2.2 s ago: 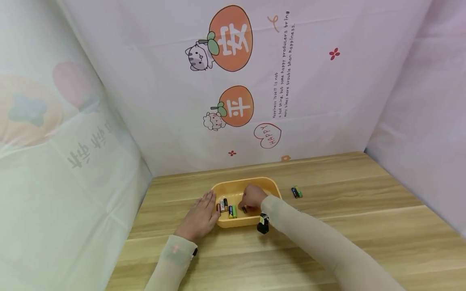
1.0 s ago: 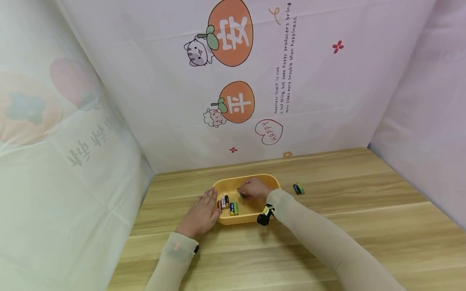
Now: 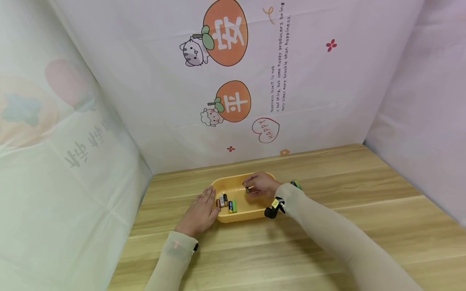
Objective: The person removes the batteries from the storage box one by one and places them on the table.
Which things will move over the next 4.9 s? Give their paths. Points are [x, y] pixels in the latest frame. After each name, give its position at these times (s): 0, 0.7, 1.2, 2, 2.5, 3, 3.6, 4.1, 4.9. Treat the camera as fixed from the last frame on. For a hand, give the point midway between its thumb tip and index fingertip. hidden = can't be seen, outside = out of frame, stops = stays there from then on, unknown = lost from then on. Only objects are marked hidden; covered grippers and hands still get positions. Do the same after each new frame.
dark green and black battery: [248, 190] [252, 188] [255, 184] [277, 180] [285, 179] [292, 182] [298, 182] stops
right hand: [248, 184] [251, 182] [256, 177] [278, 173] [286, 172] [294, 174] [299, 175] [302, 176] [303, 178]

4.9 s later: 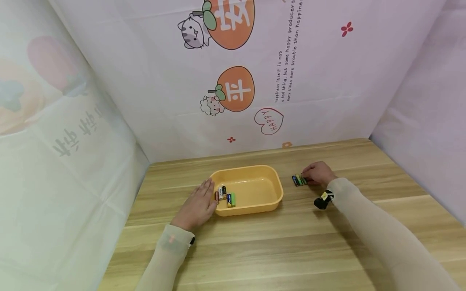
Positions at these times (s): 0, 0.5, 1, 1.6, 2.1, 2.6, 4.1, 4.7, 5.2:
right hand: [307, 174] [306, 175] [306, 175] [307, 174] [309, 174] [309, 171] [292, 164] [276, 167] [265, 173]

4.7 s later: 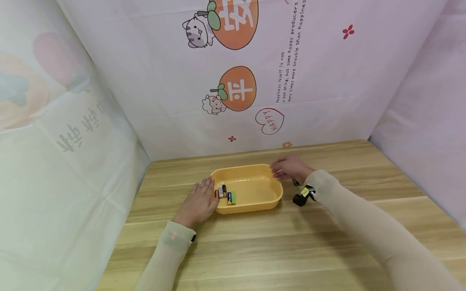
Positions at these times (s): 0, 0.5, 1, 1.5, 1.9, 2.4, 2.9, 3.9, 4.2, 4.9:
right hand: [276, 166] [266, 172] [254, 177] [247, 182] [243, 187] [237, 190] [236, 193] [240, 194] [242, 193] [240, 189]

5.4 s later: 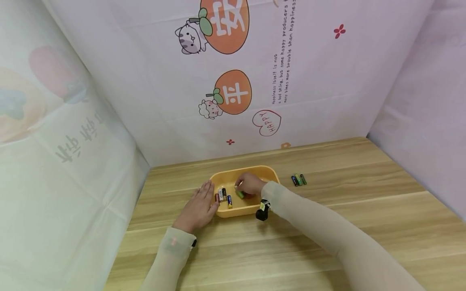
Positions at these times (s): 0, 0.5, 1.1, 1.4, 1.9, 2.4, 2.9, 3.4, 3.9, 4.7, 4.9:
light green battery: [240, 193] [243, 192] [247, 190] [250, 190] [253, 188] [255, 186] [257, 184] [260, 181] [267, 178] [281, 175] [286, 174]
right hand: [240, 189] [243, 186] [247, 185] [250, 186] [252, 183] [254, 181] [257, 179] [259, 175] [267, 173] [282, 168] [285, 167]

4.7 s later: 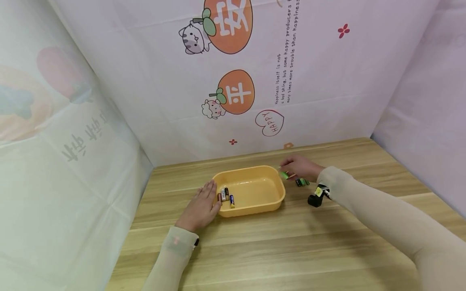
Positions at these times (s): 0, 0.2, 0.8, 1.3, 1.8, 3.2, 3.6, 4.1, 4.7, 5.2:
light green battery: [284, 175] [288, 174] [298, 173] [302, 173] [305, 174] [310, 178] stops
right hand: [284, 168] [288, 167] [299, 166] [304, 166] [307, 168] [311, 172] stops

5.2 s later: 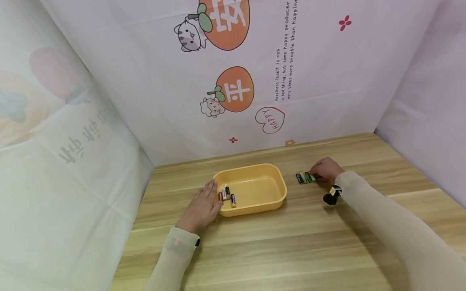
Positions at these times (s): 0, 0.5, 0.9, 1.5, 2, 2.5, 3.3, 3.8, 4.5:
right hand: [314, 172] [316, 173] [318, 170] [312, 163] [300, 163] [287, 164] [269, 173] [258, 177] [248, 183]

